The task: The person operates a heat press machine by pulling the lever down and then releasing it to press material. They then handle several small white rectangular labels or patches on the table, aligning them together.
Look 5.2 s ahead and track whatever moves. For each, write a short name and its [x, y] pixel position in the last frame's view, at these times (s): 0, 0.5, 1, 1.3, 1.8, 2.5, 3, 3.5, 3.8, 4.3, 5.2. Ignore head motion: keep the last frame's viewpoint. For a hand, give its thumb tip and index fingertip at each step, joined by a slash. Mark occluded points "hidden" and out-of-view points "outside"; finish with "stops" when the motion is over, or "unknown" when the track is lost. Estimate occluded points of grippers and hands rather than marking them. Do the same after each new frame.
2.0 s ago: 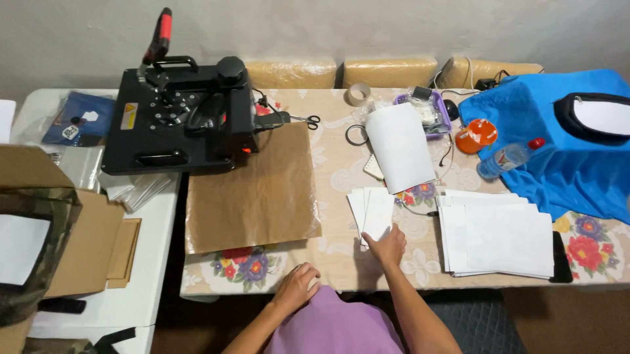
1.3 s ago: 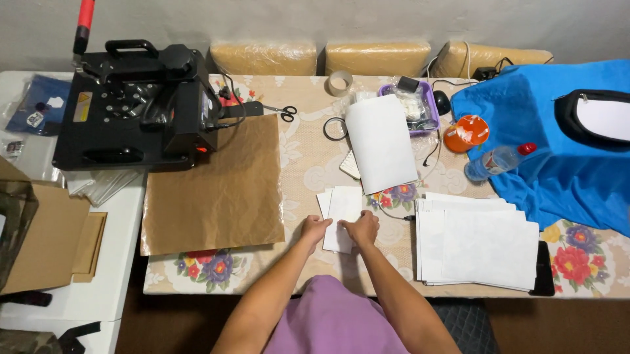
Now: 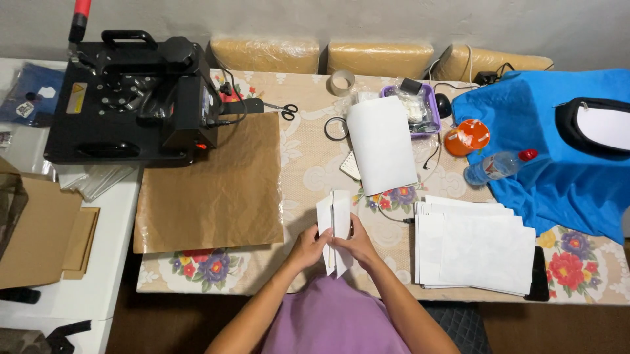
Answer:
stack of small white labels: [334, 230] [330, 242] [330, 250] [332, 251] [333, 244] [340, 238] [341, 236] [337, 235] [336, 233] [337, 235] [333, 230]
left hand: [332, 228]/[330, 237] [317, 226]/[313, 230] [325, 237]/[319, 227] [328, 235]/[325, 231] [318, 227]/[320, 229] [332, 231]/[325, 223] [294, 236]/[285, 217] [282, 253]/[273, 243] [319, 262]/[316, 250] [333, 237]/[318, 232] [322, 234]/[319, 226]
right hand: [326, 240]/[343, 213] [327, 249]/[336, 221] [331, 251]/[334, 225] [328, 252]/[338, 221] [335, 247]/[348, 216] [326, 238]/[355, 211] [331, 242]/[362, 213] [331, 240]/[359, 211] [339, 237]/[358, 213] [341, 242]/[346, 226] [330, 236]/[355, 215]

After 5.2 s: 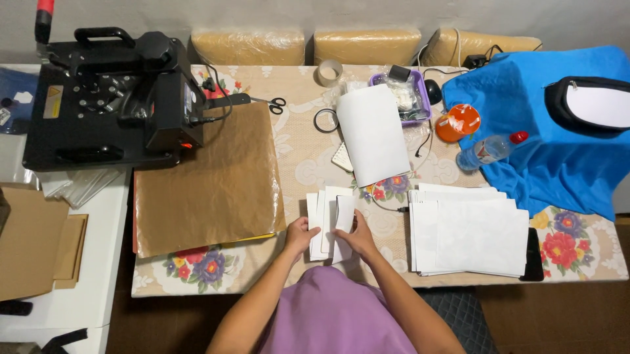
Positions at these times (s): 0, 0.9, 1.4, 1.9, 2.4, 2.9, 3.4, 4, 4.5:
stack of small white labels: [328, 224] [329, 234] [329, 230] [319, 235] stops
white rectangular label: [344, 226] [354, 226] [355, 226] [370, 218] stops
white rectangular label: hidden [341, 217] [338, 219] [327, 217] [339, 223] [343, 227] [333, 223] [336, 220] [339, 220]
left hand: [318, 229]/[315, 221] [313, 227]/[297, 213] [334, 224]/[329, 218] [321, 225]/[315, 219] [338, 245]/[335, 233] [344, 253]/[340, 229] [330, 227]/[326, 220] [326, 225]/[328, 217] [328, 233]/[331, 220]
right hand: [326, 230]/[350, 208] [339, 227]/[361, 208] [339, 224]/[361, 206] [344, 225]/[363, 205] [322, 228]/[344, 211] [332, 221]/[329, 214] [341, 216]/[342, 210] [341, 226]/[341, 215] [337, 227]/[343, 214]

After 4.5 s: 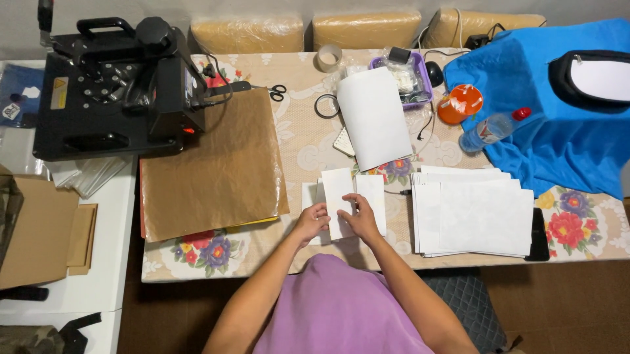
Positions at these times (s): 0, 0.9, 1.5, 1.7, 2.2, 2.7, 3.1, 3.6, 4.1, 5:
white rectangular label: [340, 204] [335, 197] [342, 210] [340, 213] [335, 214] [335, 212] [338, 215] [335, 221] [334, 220] [340, 211]
left hand: [330, 217]/[332, 205] [324, 206]/[323, 196] [323, 218]/[326, 207] [320, 218]/[324, 208] [320, 222]/[318, 207] [346, 226]/[322, 195] [344, 228]/[324, 199] [323, 218]/[323, 202] [323, 217]/[322, 200] [330, 218]/[326, 208]
right hand: [337, 210]/[343, 197] [338, 230]/[342, 202] [357, 197]/[363, 182] [356, 197]/[359, 184] [355, 197]/[355, 187] [353, 200]/[351, 188] [355, 209]/[358, 193] [349, 207]/[348, 201] [352, 211]/[345, 207] [342, 206]/[349, 216]

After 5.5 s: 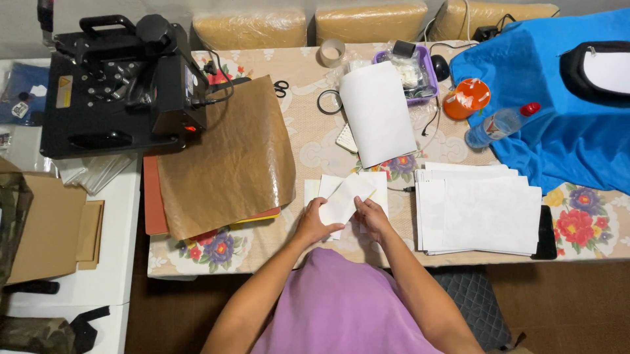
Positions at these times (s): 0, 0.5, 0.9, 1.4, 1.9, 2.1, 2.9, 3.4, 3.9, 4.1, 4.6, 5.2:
stack of small white labels: [318, 194] [318, 194] [318, 194] [318, 194] [318, 194] [318, 194] [323, 206] [330, 207] [336, 207] [333, 206] stops
white rectangular label: [376, 200] [376, 200] [376, 200] [376, 200] [376, 200] [376, 200] [376, 200] [376, 200] [370, 202] [367, 192] [333, 203] hidden
white rectangular label: [345, 202] [347, 198] [350, 198] [336, 211] [333, 202] [330, 203] [338, 204] [335, 202] [337, 200] [337, 200] hidden hidden
left hand: [342, 226]/[326, 203] [338, 225]/[327, 192] [335, 227]/[326, 195] [332, 234]/[332, 201] [326, 228]/[322, 194] [318, 217]/[308, 189] [324, 223]/[312, 214] [325, 221]/[316, 219] [320, 209]/[307, 211] [322, 208]/[311, 209] [327, 208]/[318, 206] [335, 208]/[329, 200]
right hand: [351, 191]/[351, 202] [355, 192]/[359, 201] [352, 201]/[381, 182] [342, 210]/[342, 207] [347, 206]/[347, 197] [349, 211]/[350, 194] [344, 218]/[351, 213] [340, 218]/[351, 208] [365, 207]/[384, 195] [369, 194]/[377, 186] [334, 216]/[341, 203] [320, 201]/[340, 187]

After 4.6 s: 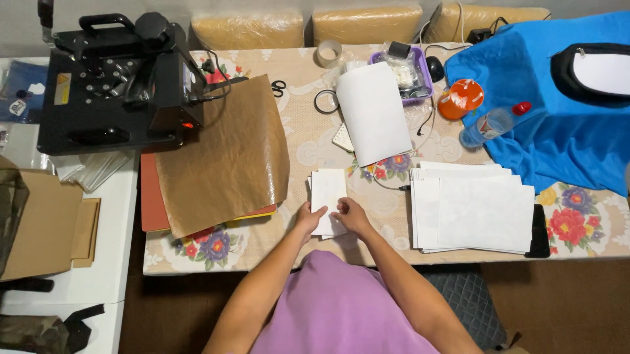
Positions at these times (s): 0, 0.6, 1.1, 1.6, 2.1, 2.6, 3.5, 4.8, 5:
stack of small white labels: [328, 203] [327, 198] [333, 214] [332, 220] [338, 222] [327, 202] [301, 201] stops
brown Teflon sheet: [222, 157] [222, 157] [222, 157] [222, 157] [222, 157] [222, 157] [201, 164] [100, 141] [138, 156]
left hand: [324, 206]/[316, 205] [332, 206]/[326, 198] [328, 216]/[319, 199] [324, 210]/[319, 208] [329, 224]/[325, 214] [300, 224]/[292, 218] [173, 227]/[171, 228] [114, 192]/[107, 190] [151, 226]/[147, 223]
right hand: [331, 214]/[339, 201] [317, 198]/[337, 185] [340, 197]/[343, 177] [333, 206]/[340, 181] [338, 212]/[355, 183] [313, 204]/[320, 189] [284, 189]/[292, 188] [263, 151]/[268, 148] [276, 197]/[283, 193]

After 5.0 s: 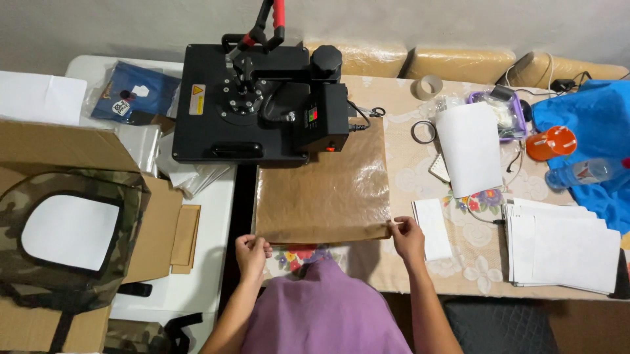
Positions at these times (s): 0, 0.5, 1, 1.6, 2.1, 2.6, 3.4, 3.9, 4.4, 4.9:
brown Teflon sheet: [323, 182] [325, 186] [332, 203] [389, 236] [389, 236] [389, 236] hidden hidden hidden hidden
black heat press swing head: [244, 103] [244, 103] [242, 104] [251, 136] [294, 170] [318, 177] stops
left hand: [262, 240]/[254, 236] [241, 193]/[222, 187] [248, 165]/[237, 144] [283, 194]/[269, 172] [370, 212]/[355, 183] [266, 179]/[248, 163] [268, 176]/[252, 168] [312, 189]/[298, 171] [337, 129]/[326, 101] [364, 44]/[344, 67]
right hand: [390, 223]/[395, 219] [379, 226]/[387, 214] [304, 257]/[288, 241] [307, 265]/[290, 252] [376, 232]/[379, 228] [401, 216]/[405, 212] [383, 179]/[394, 162] [359, 131]/[374, 106] [353, 124]/[380, 95] [354, 128]/[377, 100]

